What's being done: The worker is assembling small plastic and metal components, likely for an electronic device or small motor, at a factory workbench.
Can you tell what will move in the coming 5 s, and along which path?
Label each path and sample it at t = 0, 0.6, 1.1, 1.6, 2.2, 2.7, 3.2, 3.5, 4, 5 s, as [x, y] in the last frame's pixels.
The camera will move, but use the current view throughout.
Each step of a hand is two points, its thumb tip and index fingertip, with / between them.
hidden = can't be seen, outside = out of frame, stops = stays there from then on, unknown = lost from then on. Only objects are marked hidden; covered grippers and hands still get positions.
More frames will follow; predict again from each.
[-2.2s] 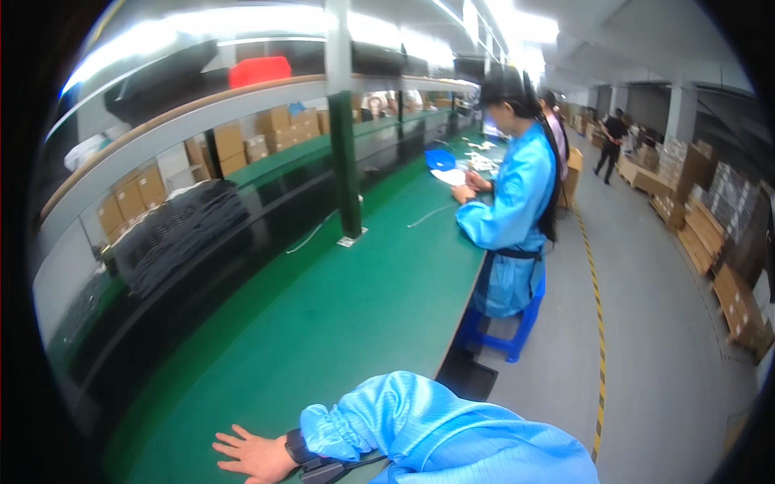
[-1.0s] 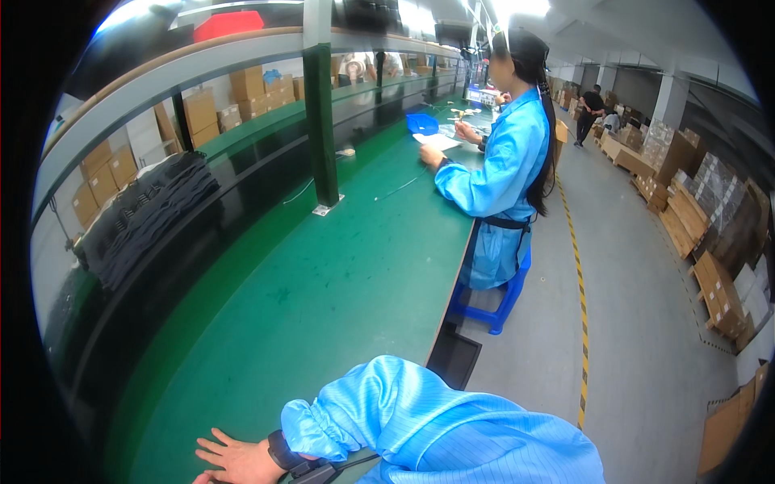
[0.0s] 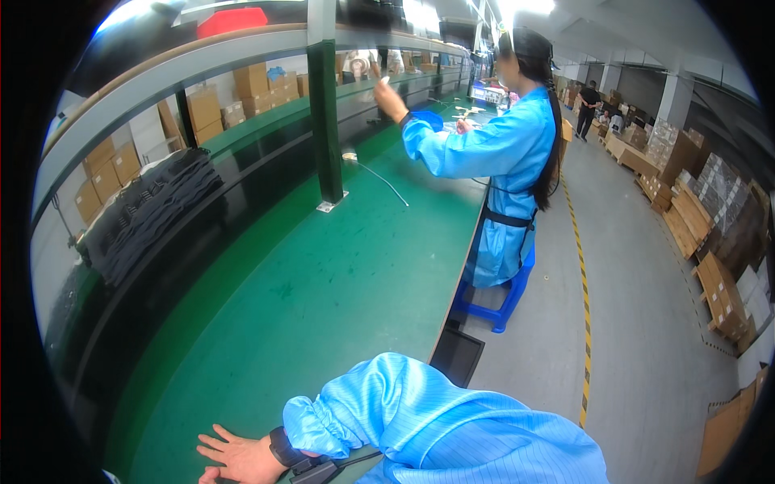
white plastic lever with wire: hidden hidden hidden hidden [120, 438] hidden outside outside outside outside
cream gear with metal hub: hidden hidden hidden hidden hidden hidden hidden outside [128, 457] [179, 481]
left hand: [210, 479]/[216, 468] [210, 478]/[220, 469] [224, 469]/[232, 461] [212, 465]/[217, 453] outside/[179, 475] outside/[154, 479] [194, 468]/[206, 460] [202, 464]/[213, 460] outside/[165, 465] outside/[176, 472]
right hand: outside/[216, 471] outside/[213, 470] [258, 481]/[228, 460] [227, 459]/[203, 448] [131, 441]/[123, 422] outside unknown

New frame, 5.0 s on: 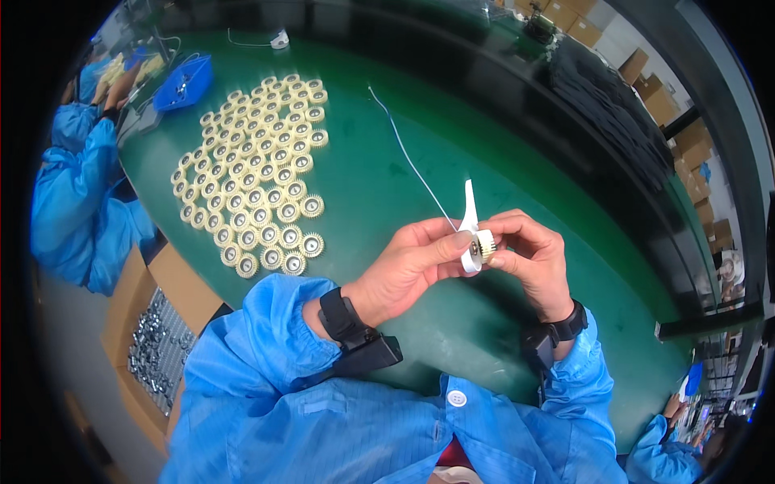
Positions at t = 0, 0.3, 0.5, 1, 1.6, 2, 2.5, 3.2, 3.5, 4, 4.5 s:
white plastic lever with wire: [470, 234] [459, 241] [465, 245] [454, 160] [644, 244] stops
cream gear with metal hub: [484, 246] [483, 249] [477, 260] hidden hidden hidden hidden hidden hidden hidden hidden
white plastic lever with wire: [280, 40] [280, 40] [280, 40] [280, 40] [280, 40] [280, 40] [280, 40] [280, 40] [280, 40] [332, 66] [313, 337]
cream gear with metal hub: [318, 138] [318, 138] [318, 138] [318, 138] [318, 138] [318, 138] [405, 135] hidden hidden hidden hidden
left hand: [464, 231]/[482, 233] [468, 235]/[482, 237] [470, 249]/[483, 244] [449, 210]/[470, 226] [467, 225]/[475, 250] [435, 200]/[467, 226] [450, 206]/[467, 226] [466, 244]/[476, 244] [463, 247]/[472, 247] [447, 211]/[453, 207] [474, 225]/[494, 216]
right hand: [486, 260]/[484, 227] [483, 266]/[483, 234] [476, 276]/[480, 246] [492, 197]/[485, 170] [546, 158]/[543, 146] [344, 148]/[336, 122] [412, 136]/[413, 133] [454, 117]/[446, 113] [381, 91]/[410, 74] [420, 112]/[421, 107] [480, 263]/[484, 228]

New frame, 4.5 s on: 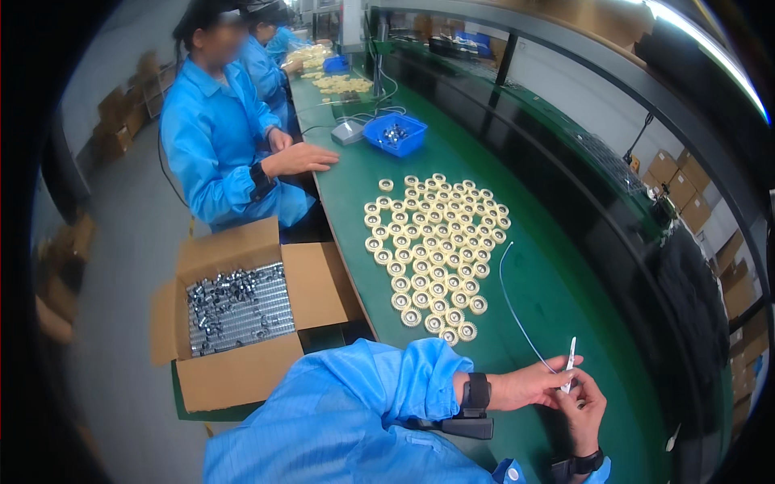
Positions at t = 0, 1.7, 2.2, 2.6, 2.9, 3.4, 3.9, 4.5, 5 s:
white plastic lever with wire: [569, 367] [584, 353] [593, 349] [582, 369] [578, 369] [575, 370] [594, 362] [677, 315] [685, 423]
cream gear with metal hub: hidden [590, 385] [595, 371] [575, 386] [572, 385] [570, 388] hidden hidden hidden
left hand: [572, 365]/[583, 365] [574, 360]/[583, 369] [563, 354]/[576, 358] [565, 369]/[571, 376] [566, 374]/[569, 377] [565, 385]/[571, 384] [575, 380]/[579, 373] [571, 372]/[565, 380] [573, 381]/[555, 405]
right hand: [560, 394]/[572, 371] [583, 388]/[590, 369] [587, 383]/[601, 358] [565, 398]/[576, 376] [561, 398]/[573, 378] [563, 403]/[576, 390] [567, 395]/[586, 374] [663, 327]/[673, 319] [587, 309]/[593, 288]

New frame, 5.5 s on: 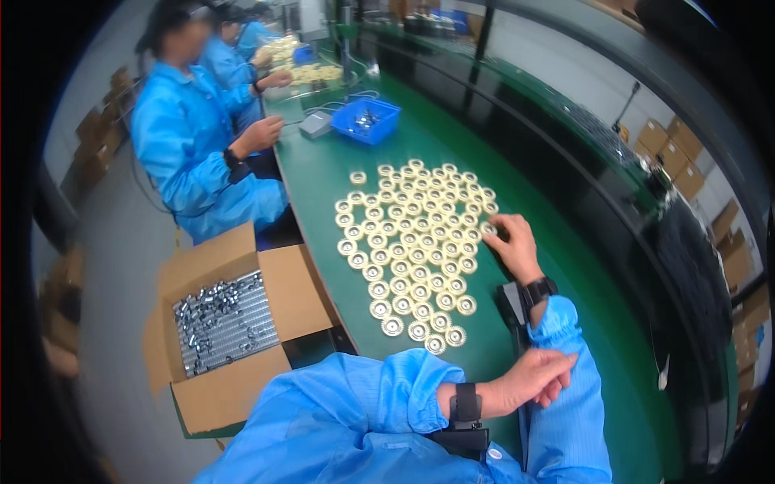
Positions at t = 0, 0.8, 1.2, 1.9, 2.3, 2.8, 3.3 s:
cream gear with metal hub: [488, 230] [569, 400] [567, 401] [556, 404] stops
left hand: [574, 351]/[562, 382] [564, 359]/[554, 380] stops
right hand: [488, 237]/[493, 223] [566, 401]/[574, 379] [553, 406]/[566, 384] [545, 408]/[557, 392] stops

